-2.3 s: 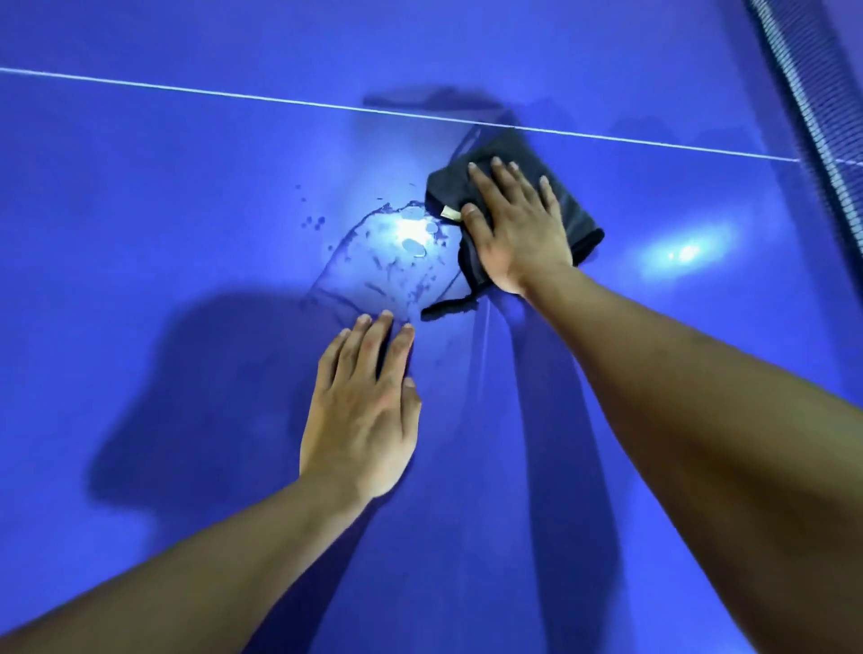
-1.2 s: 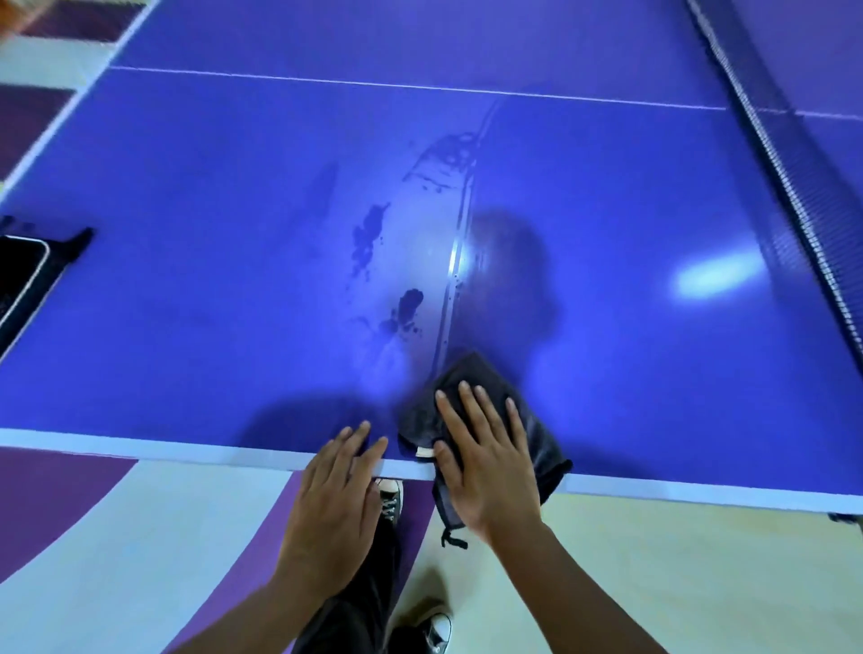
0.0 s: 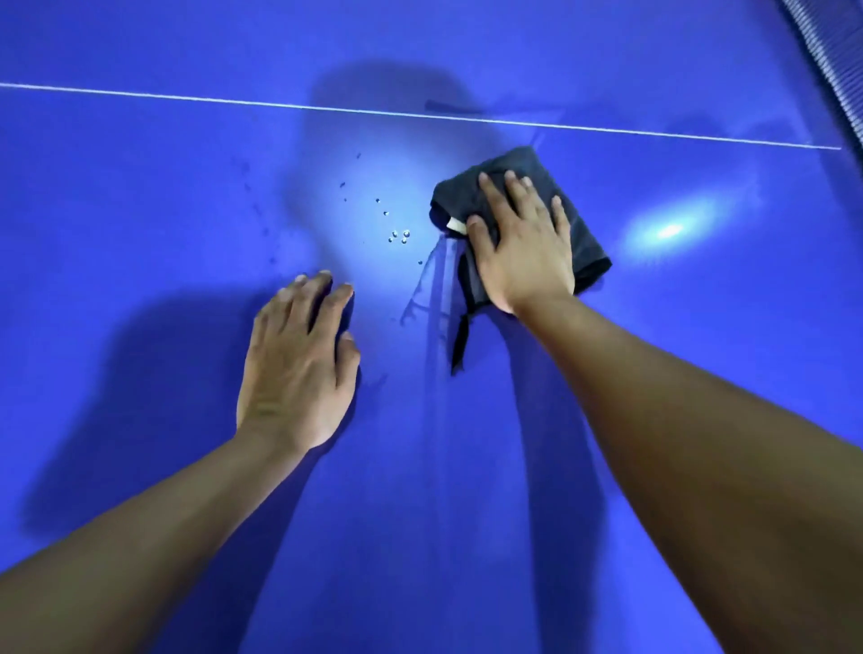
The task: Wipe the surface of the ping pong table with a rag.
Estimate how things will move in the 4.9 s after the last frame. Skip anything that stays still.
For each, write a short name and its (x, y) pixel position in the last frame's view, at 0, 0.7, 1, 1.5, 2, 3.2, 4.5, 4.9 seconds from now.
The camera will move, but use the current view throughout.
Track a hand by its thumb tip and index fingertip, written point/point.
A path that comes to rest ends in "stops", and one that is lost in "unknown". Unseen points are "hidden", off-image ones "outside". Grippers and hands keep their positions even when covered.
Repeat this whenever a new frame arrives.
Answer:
dark gray folded rag: (518, 227) (464, 168) (421, 286) (399, 645) outside (463, 180) (630, 209) (425, 268)
left hand: (340, 332)/(335, 296) (340, 328)/(340, 290) (314, 349)/(331, 309) outside/(317, 622) outside (531, 400)/(528, 351) (537, 442)/(511, 386) (476, 487)/(452, 426)
right hand: (481, 219)/(490, 179) (426, 169)/(427, 129) (383, 294)/(379, 243) outside/(334, 601) outside (443, 176)/(437, 136) (601, 202)/(615, 160) (395, 282)/(394, 228)

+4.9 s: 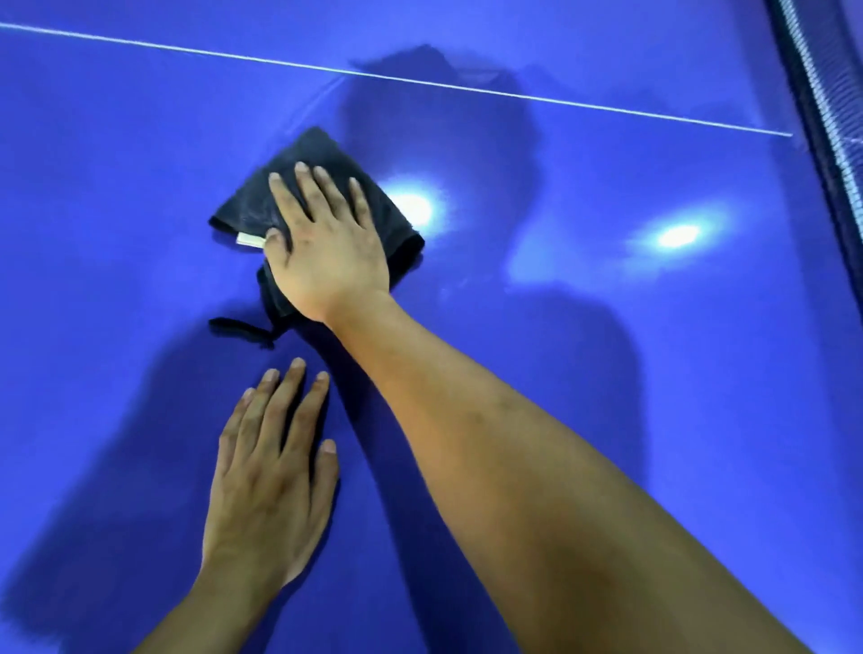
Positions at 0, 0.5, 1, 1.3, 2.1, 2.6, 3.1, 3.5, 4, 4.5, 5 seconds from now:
dark gray folded rag: (317, 224) (585, 272) (851, 343) (763, 367) (280, 447) (767, 472) outside (634, 586) outside outside outside
left hand: (324, 442)/(315, 381) (527, 497)/(507, 427) (539, 496)/(514, 427) (520, 507)/(509, 436) outside/(344, 653) outside outside outside outside outside outside
right hand: (279, 234)/(285, 180) (562, 273)/(567, 224) (824, 328)/(846, 290) (734, 353)/(753, 306) (247, 472)/(235, 406) (742, 466)/(754, 409) outside (592, 573)/(641, 514) outside/(154, 643) outside/(479, 632) outside

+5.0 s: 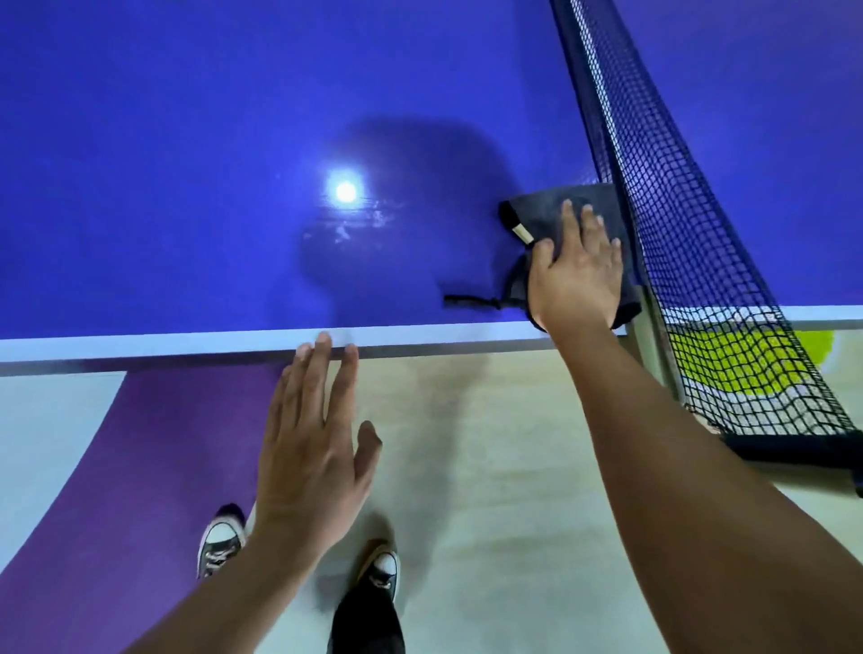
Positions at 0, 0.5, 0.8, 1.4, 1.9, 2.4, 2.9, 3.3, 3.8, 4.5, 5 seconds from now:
dark gray folded rag: (572, 255) (371, 278) (72, 292) outside outside outside outside outside outside outside outside
left hand: (357, 422)/(341, 351) (126, 396)/(79, 326) outside outside outside outside outside outside outside outside outside
right hand: (550, 241)/(577, 202) (334, 265)/(370, 217) (15, 302)/(46, 236) outside outside outside outside outside outside outside outside

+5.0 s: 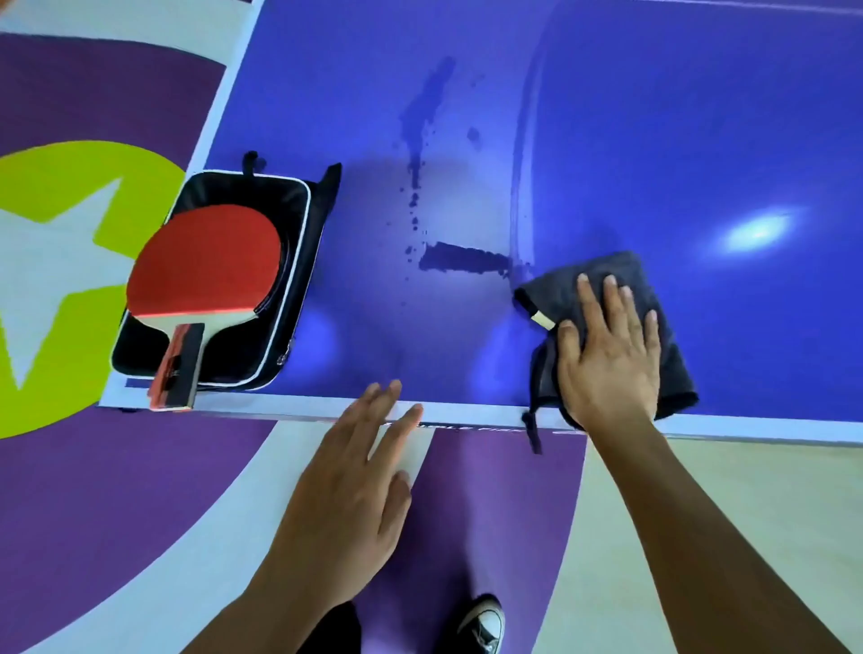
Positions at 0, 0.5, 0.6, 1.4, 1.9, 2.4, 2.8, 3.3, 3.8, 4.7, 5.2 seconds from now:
dark gray folded rag: (604, 341) (349, 342) (364, 342) (471, 267) (392, 208) (512, 162) (402, 140) (287, 149) (239, 146) (582, 109) (375, 66)
left hand: (402, 471)/(416, 408) (236, 369)/(252, 316) (236, 371)/(254, 319) (229, 327)/(247, 305) (291, 266)/(309, 260) (298, 237)/(304, 223) (297, 225)/(306, 215) (243, 216)/(259, 210) (232, 209)/(250, 207) (349, 118)/(352, 114) (356, 105)/(343, 107)
right hand: (572, 325)/(589, 281) (312, 342)/(342, 293) (329, 339)/(352, 293) (442, 257)/(472, 217) (358, 213)/(360, 172) (480, 148)/(507, 116) (381, 146)/(372, 118) (270, 164)/(245, 145) (217, 159)/(190, 146) (562, 88)/(587, 68) (353, 65)/(347, 38)

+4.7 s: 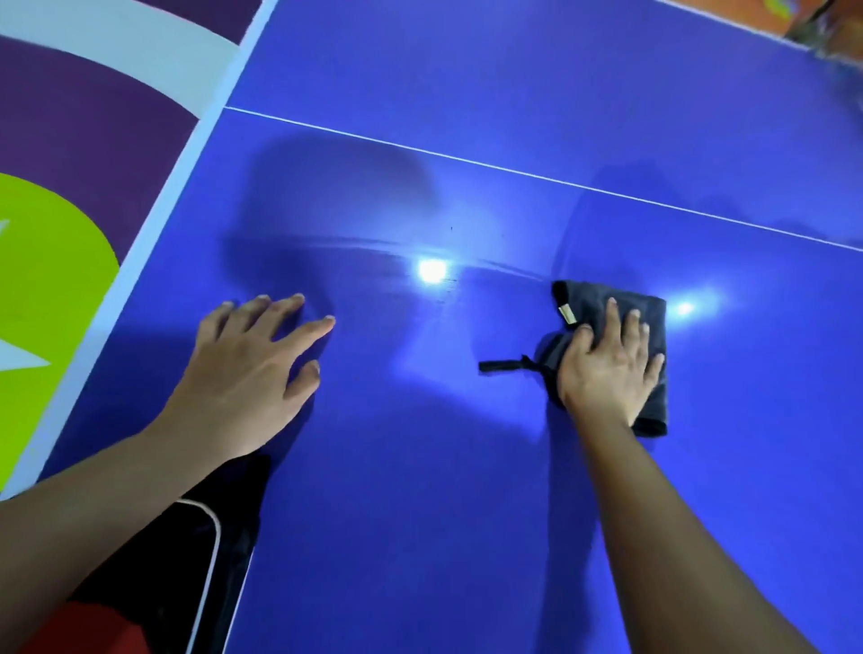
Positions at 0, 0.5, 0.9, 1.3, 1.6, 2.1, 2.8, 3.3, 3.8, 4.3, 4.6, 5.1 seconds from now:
dark gray folded rag: (607, 355) (354, 257) (611, 277) (506, 208) (462, 202) (555, 221) (242, 153) (218, 162) (439, 170) (725, 273) (665, 276) (273, 237)
left hand: (309, 367)/(315, 334) (322, 347)/(304, 322) (334, 270)/(330, 229) (317, 280)/(309, 239) (315, 276)/(311, 239) (320, 268)/(316, 232) (138, 354)/(147, 310) (157, 353)/(170, 303) (366, 342)/(362, 292) (401, 328)/(381, 282) (380, 331)/(372, 284) (138, 391)/(155, 346)
right hand: (586, 328)/(615, 303) (324, 261)/(320, 218) (594, 255)/(617, 233) (486, 191)/(504, 162) (442, 199)/(450, 165) (534, 203)/(555, 180) (212, 150)/(211, 115) (185, 153)/(191, 121) (424, 158)/(440, 130) (714, 257)/(733, 241) (648, 260)/(669, 240) (240, 244)/(266, 199)

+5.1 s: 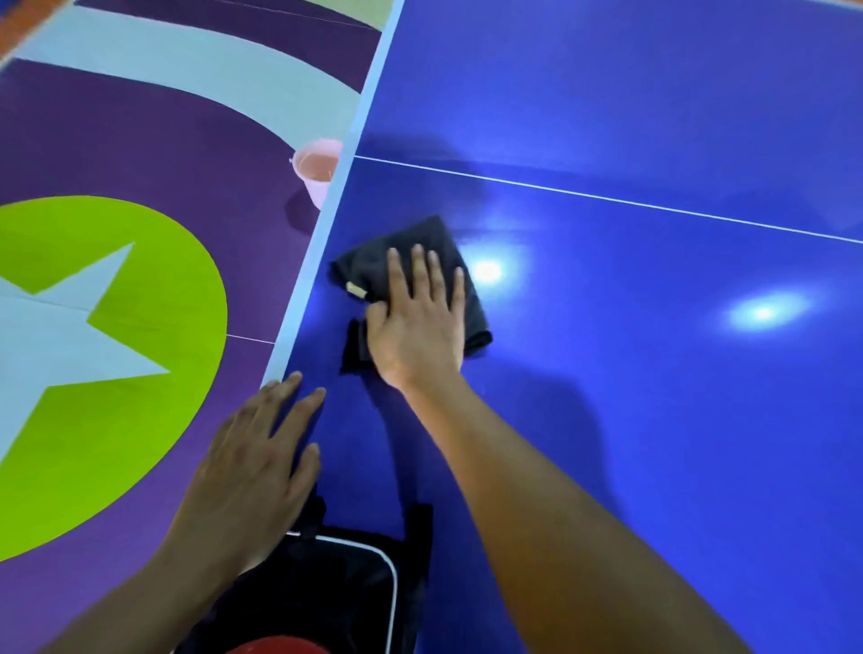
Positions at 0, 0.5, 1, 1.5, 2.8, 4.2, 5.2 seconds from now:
dark gray folded rag: (410, 290) (454, 311) outside (771, 434) (675, 452) outside (533, 599)
left hand: (313, 445)/(315, 398) (416, 478)/(406, 433) (602, 539)/(563, 483) (446, 629)/(423, 551) outside/(587, 600) (740, 505)/(709, 443) outside
right hand: (385, 300)/(401, 252) (434, 323)/(439, 274) outside (746, 425)/(762, 373) (658, 459)/(663, 401) outside (501, 619)/(511, 534)

